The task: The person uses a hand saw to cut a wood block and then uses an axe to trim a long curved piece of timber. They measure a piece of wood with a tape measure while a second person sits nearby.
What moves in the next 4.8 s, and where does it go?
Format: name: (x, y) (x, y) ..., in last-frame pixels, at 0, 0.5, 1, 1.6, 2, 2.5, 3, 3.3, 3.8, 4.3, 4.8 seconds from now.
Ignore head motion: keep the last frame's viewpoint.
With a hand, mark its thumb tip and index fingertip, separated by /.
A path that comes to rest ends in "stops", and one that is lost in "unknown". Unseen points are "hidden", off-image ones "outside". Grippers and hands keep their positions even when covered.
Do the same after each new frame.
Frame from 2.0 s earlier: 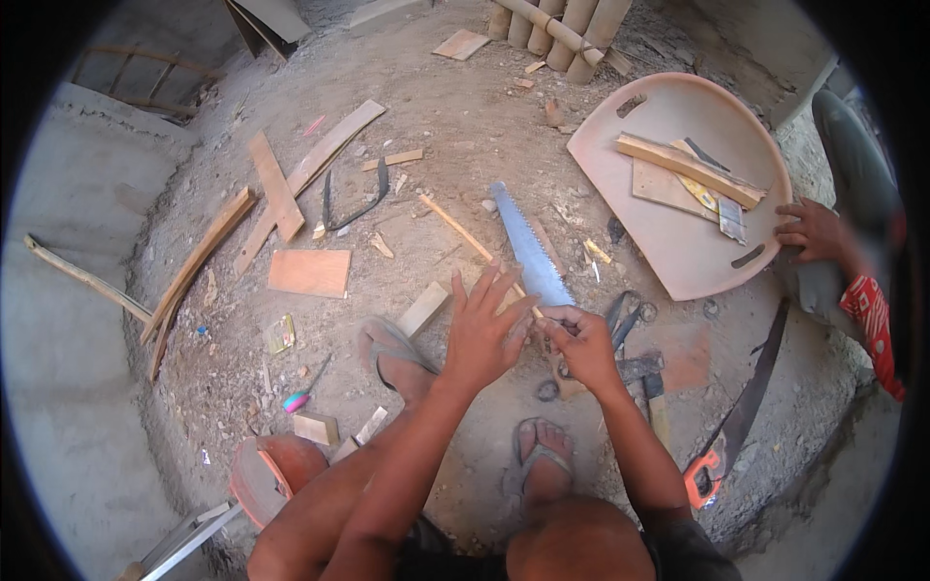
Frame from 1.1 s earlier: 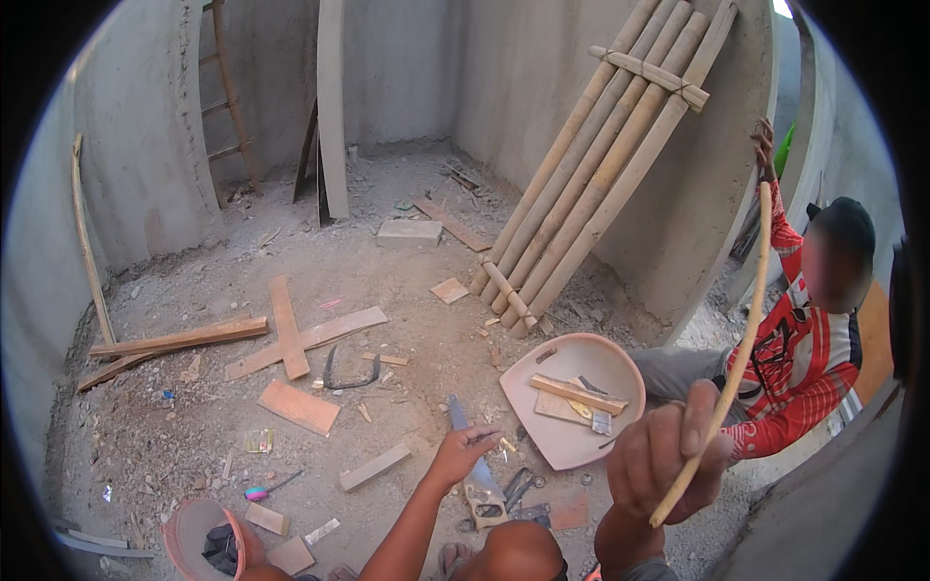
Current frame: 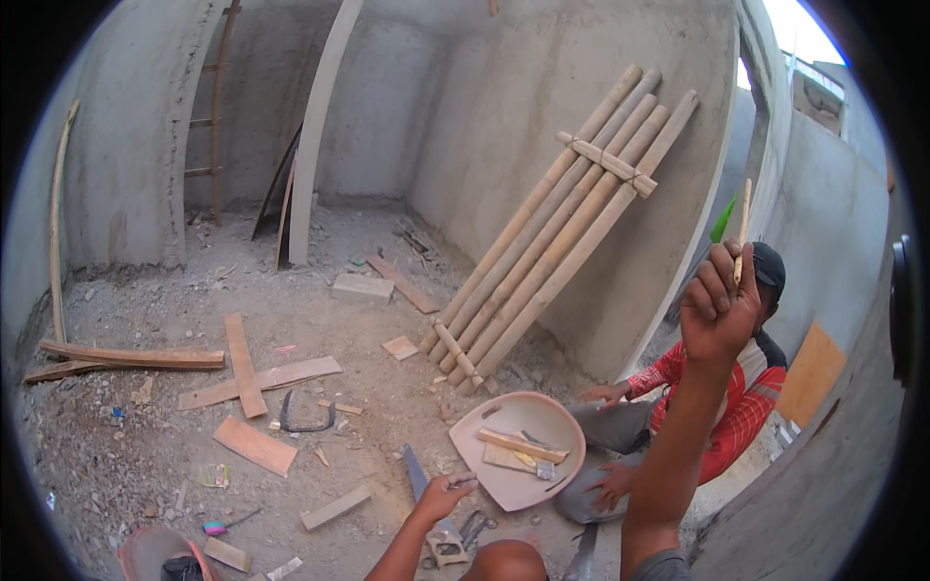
thin wooden stick: (743, 232) (555, 400) (479, 472) (432, 488) (402, 462) (397, 424) (410, 430) (410, 458) (406, 477) (428, 456) (443, 448)
left hand: (475, 485)/(473, 476) (475, 489)/(476, 479) (443, 439)/(458, 434) (394, 420)/(404, 411) (385, 420)/(380, 407) (402, 432)/(392, 418) (411, 436)/(399, 421) (388, 422)/(383, 409) (346, 413)/(357, 410) (407, 439)/(421, 434) (418, 436)/(445, 442)
right hand: (751, 252)/(739, 256) (567, 425)/(553, 444) (501, 506)/(493, 528) (455, 534)/(442, 547) (425, 539)/(426, 506) (421, 567)/(407, 534) (418, 564)/(409, 534) (425, 557)/(420, 529) (446, 535)/(450, 517) (464, 516)/(464, 506) (484, 518)/(481, 517)

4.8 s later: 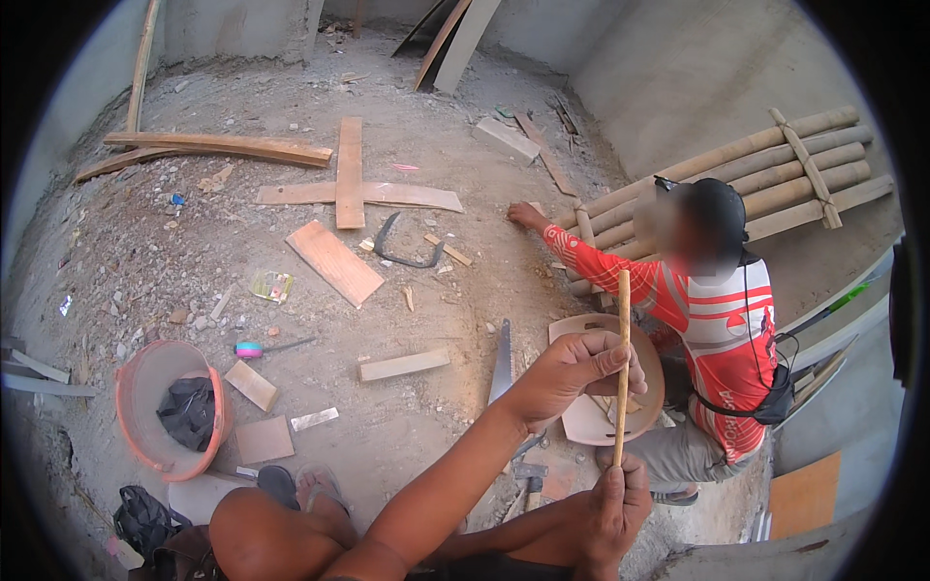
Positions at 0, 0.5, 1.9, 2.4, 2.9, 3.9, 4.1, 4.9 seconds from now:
thin wooden stick: (623, 370) (636, 362) (595, 375) (611, 370) (648, 369) (671, 362) (648, 384) (661, 360)
left hand: (620, 348)/(637, 367) (622, 338)/(642, 350) (637, 383)/(635, 369) (644, 389)/(642, 375) (655, 385)/(653, 381) (653, 368)/(659, 374) (647, 365)/(656, 372) (638, 327)/(642, 323)
right hand: (614, 470)/(606, 465) (636, 452)/(620, 457) (618, 466)/(587, 476) (598, 472)/(590, 465) (599, 474)/(613, 460) (607, 461)/(611, 448) (628, 462)/(599, 463) (619, 459)/(610, 460)

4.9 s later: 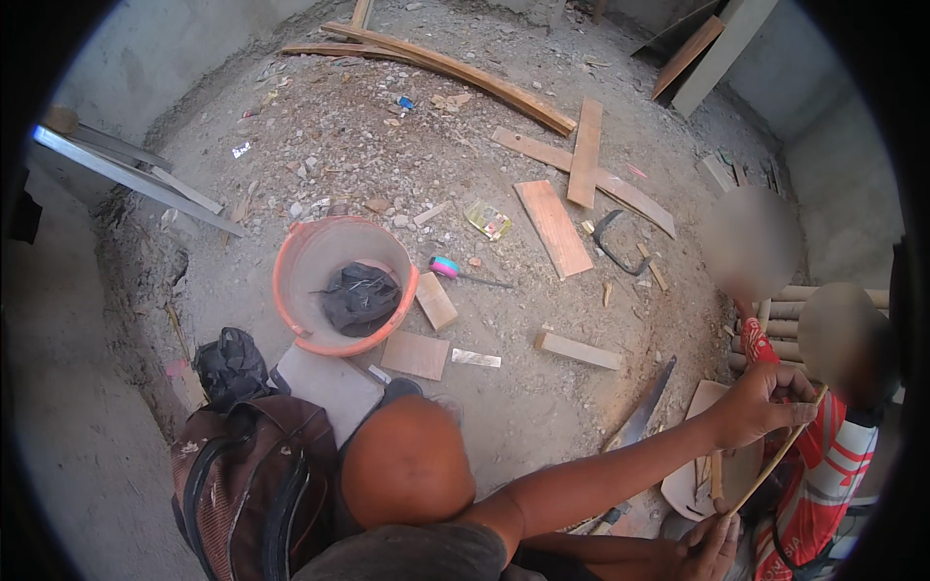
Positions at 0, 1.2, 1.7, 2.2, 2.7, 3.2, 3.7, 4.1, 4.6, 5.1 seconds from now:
thin wooden stick: (777, 458) (655, 273) stops
long tapered timber: (458, 71) (458, 71) (458, 71) (468, 78) (454, 102) (542, 200) (597, 285) (580, 271) (544, 278) (507, 279)
left hand: (813, 411)/(811, 410) (517, 219)/(505, 200) (527, 227)/(513, 211) (535, 228)/(521, 215) (531, 230)/(516, 214) (504, 237)/(501, 223) (494, 307)/(496, 294) (502, 386)/(498, 381) (533, 340)/(555, 307) (506, 340)/(542, 316)
right hand: (730, 519)/(719, 518) (604, 367)/(602, 365) (569, 190)/(572, 184) (561, 152)/(568, 128) (522, 162)/(532, 148) (639, 358)/(604, 366) (680, 438)/(631, 423) (661, 433)/(629, 422) (620, 448)/(587, 442) (573, 471)/(554, 470)

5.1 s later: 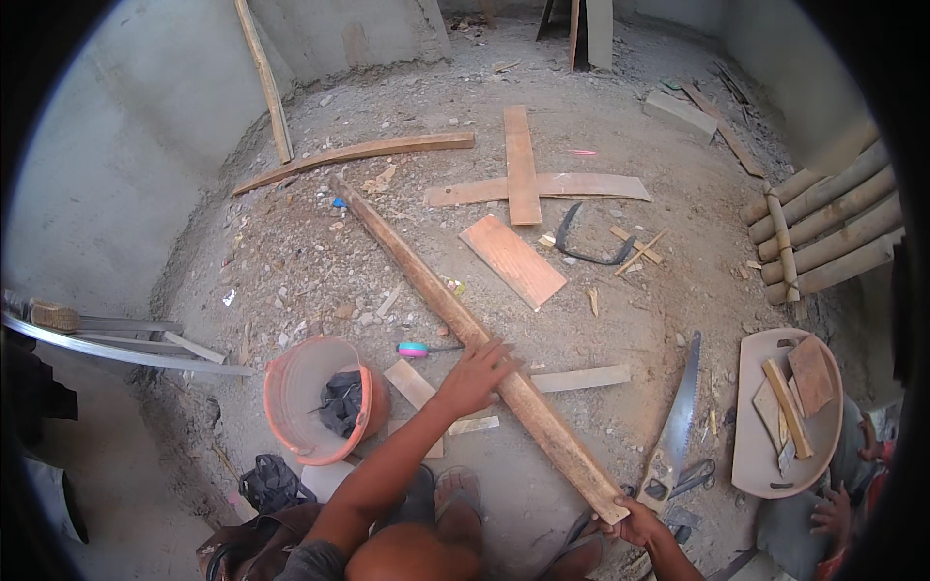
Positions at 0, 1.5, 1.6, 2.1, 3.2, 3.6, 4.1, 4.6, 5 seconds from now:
long tapered timber: (472, 337) (532, 461) (532, 457) (545, 455) (517, 434) stops
rectangular wood block: (580, 379) (580, 379) (580, 379) (580, 379) (587, 398) (572, 393) (568, 387) (576, 380) (594, 375)
wooden-handled axe: hidden (682, 547) (682, 547) (682, 547) (682, 547) (682, 547) (678, 542) (674, 549) (747, 482)
left hand: (494, 396)/(520, 360) (526, 491)/(556, 463) (528, 492)/(559, 463) (495, 443)/(533, 409) (550, 437)/(561, 402) (537, 411)/(553, 374) (531, 403)/(549, 370) (542, 396)/(554, 364) (556, 388)/(571, 356)
right hand: (621, 499)/(604, 501) (545, 507)/(562, 480) (546, 508)/(566, 483) (577, 528)/(598, 493) (639, 461)/(651, 449) (670, 548)/(673, 558) (636, 568)/outside (641, 571)/(657, 571) (717, 500)/(722, 496)

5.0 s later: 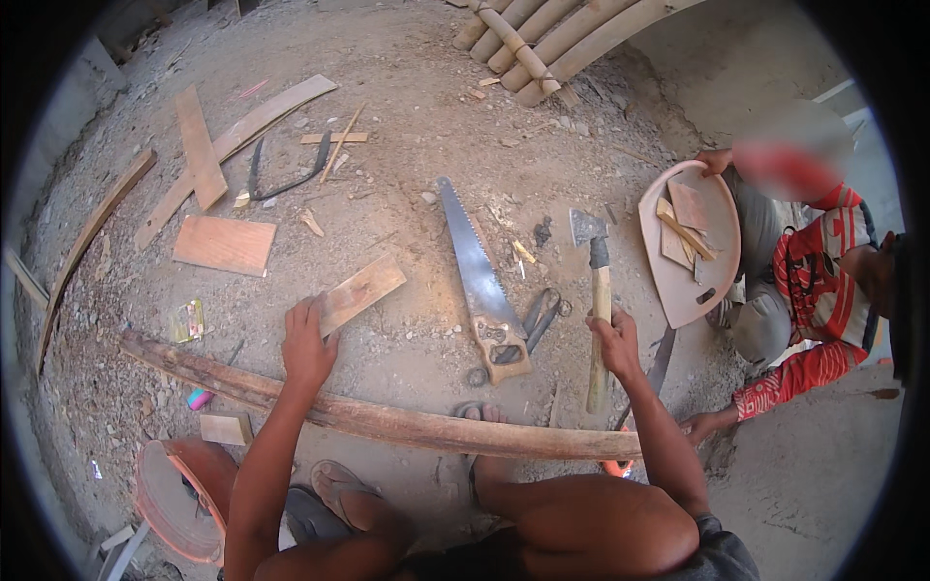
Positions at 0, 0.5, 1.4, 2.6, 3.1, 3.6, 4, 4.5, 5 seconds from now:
wooden-handled axe: (600, 298) (447, 324) (476, 284) (473, 303) (494, 347) (484, 351) (458, 187) (376, 219) (360, 248)
left hand: (332, 333)/(320, 296) (341, 330)/(315, 300) (352, 341)/(328, 314) (364, 336)/(339, 306) (357, 339)/(333, 309) stops
right hand: (586, 323)/(589, 314) (480, 356)/(482, 340) (443, 303)/(448, 302) (443, 314)/(448, 318) (461, 301)/(461, 302) (462, 274)/(465, 277) (455, 227)/(461, 236) (413, 262)/(429, 274) (405, 292)/(421, 295)

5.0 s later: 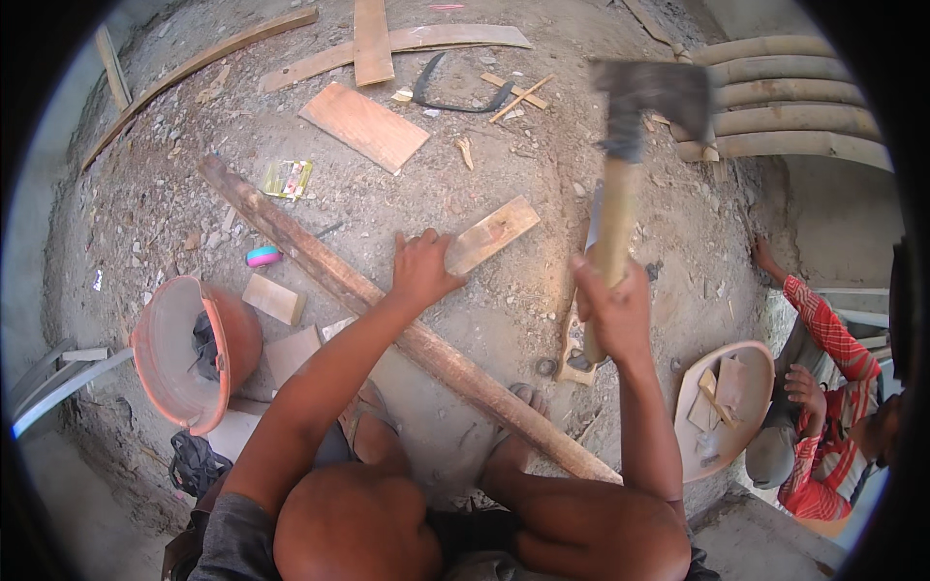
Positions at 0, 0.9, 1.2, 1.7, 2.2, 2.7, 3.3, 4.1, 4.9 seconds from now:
wooden-handled axe: (618, 211) (546, 289) (810, 291) (777, 237) (666, 198) (577, 224) (545, 289) (561, 304) (583, 294)
hand saw with wooden handle: (580, 312) (580, 312) (580, 312) (580, 312) (580, 312) (580, 312) (580, 312) (580, 312) (623, 255)
left hand: (463, 281)/(451, 241) (479, 275)/(468, 237) (461, 280)/(447, 241) (464, 280)/(449, 241) (464, 284)/(448, 243) (459, 288)/(443, 247) (459, 289)/(438, 257) (471, 302)/(445, 269) (498, 333)/(491, 292)
right hand: (573, 263)/(580, 273) (547, 320)/(556, 323) (760, 245)/(759, 258) (720, 225)/(716, 237) (615, 240)/(619, 255) (557, 277)/(561, 287) (532, 331)/(537, 341) (557, 349)/(578, 331) (591, 340)/(606, 326)

